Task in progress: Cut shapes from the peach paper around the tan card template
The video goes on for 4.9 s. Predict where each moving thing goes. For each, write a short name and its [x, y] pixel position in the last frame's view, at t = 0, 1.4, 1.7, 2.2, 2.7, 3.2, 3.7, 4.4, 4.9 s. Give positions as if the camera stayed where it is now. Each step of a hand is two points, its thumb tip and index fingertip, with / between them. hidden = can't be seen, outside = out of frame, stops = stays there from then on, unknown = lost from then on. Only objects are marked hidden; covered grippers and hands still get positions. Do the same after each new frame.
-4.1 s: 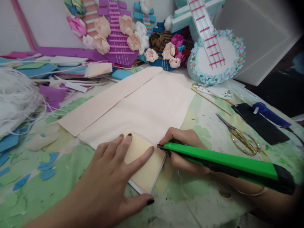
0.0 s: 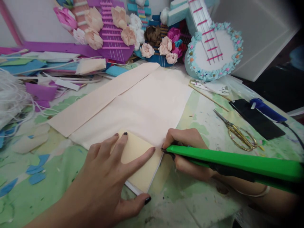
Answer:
green utility knife: [233, 164] [217, 138] [207, 130] [114, 100] [115, 112] [111, 113] stops
left hand: [140, 187]/[153, 150] [140, 188]/[152, 151] [149, 193]/[151, 150] [152, 194]/[147, 148] [152, 188]/[137, 147] [151, 184]/[138, 146] [148, 183]/[137, 146] [150, 184]/[137, 146] [150, 184]/[137, 146]
right hand: [181, 159]/[170, 155] [169, 130]/[163, 123] [168, 126]/[166, 112] [93, 123]/[93, 123] [97, 133]/[104, 131] [94, 136]/[101, 134] [96, 135]/[104, 134] [97, 140]/[101, 136] [100, 138]/[99, 135]

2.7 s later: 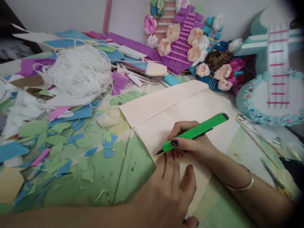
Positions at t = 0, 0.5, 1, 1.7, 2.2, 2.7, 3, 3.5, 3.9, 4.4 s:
left hand: [196, 215]/[191, 168] [197, 212]/[191, 167] stops
right hand: [172, 142]/[172, 141] [170, 144]/[171, 143] [170, 143]/[170, 143] [169, 148]/[171, 145] stops

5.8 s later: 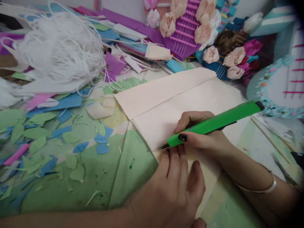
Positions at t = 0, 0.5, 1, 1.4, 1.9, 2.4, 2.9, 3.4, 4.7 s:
green utility knife: [213, 124] [214, 123] [215, 122] [213, 122] [215, 122] [216, 121] [215, 121] [218, 120] [218, 119]
right hand: [177, 137]/[180, 136] [178, 137]/[180, 136] [179, 136]/[180, 134] [180, 136]/[180, 134] [180, 135]/[182, 134] [181, 135]/[183, 133] [181, 133]/[182, 132] [183, 134]/[187, 133] [183, 131]/[186, 132]

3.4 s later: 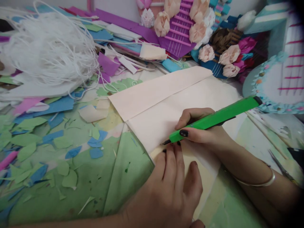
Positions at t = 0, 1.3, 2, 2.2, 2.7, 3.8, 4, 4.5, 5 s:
right hand: [179, 134]/[182, 133] [178, 132]/[182, 132] [178, 131]/[181, 131] [179, 129]/[183, 130] [180, 128]/[182, 129] stops

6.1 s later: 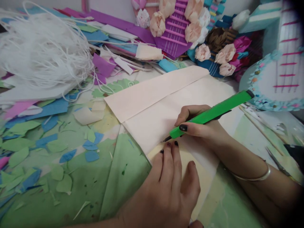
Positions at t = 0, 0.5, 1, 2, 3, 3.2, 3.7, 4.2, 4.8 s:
left hand: [202, 213]/[193, 164] [202, 214]/[193, 164] [203, 216]/[193, 164] [204, 215]/[192, 164] [205, 219]/[192, 164] stops

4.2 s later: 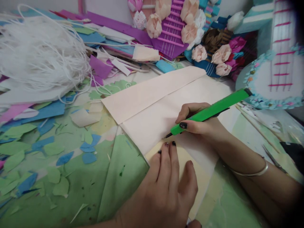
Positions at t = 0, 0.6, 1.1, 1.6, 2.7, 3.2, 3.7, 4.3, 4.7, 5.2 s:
left hand: [205, 219]/[190, 164] [204, 218]/[190, 163] [203, 216]/[191, 164] [203, 218]/[191, 163] [201, 213]/[189, 164] [197, 204]/[190, 164] [186, 188]/[189, 164] [185, 185]/[188, 164] [186, 187]/[188, 164] [184, 184]/[189, 164]

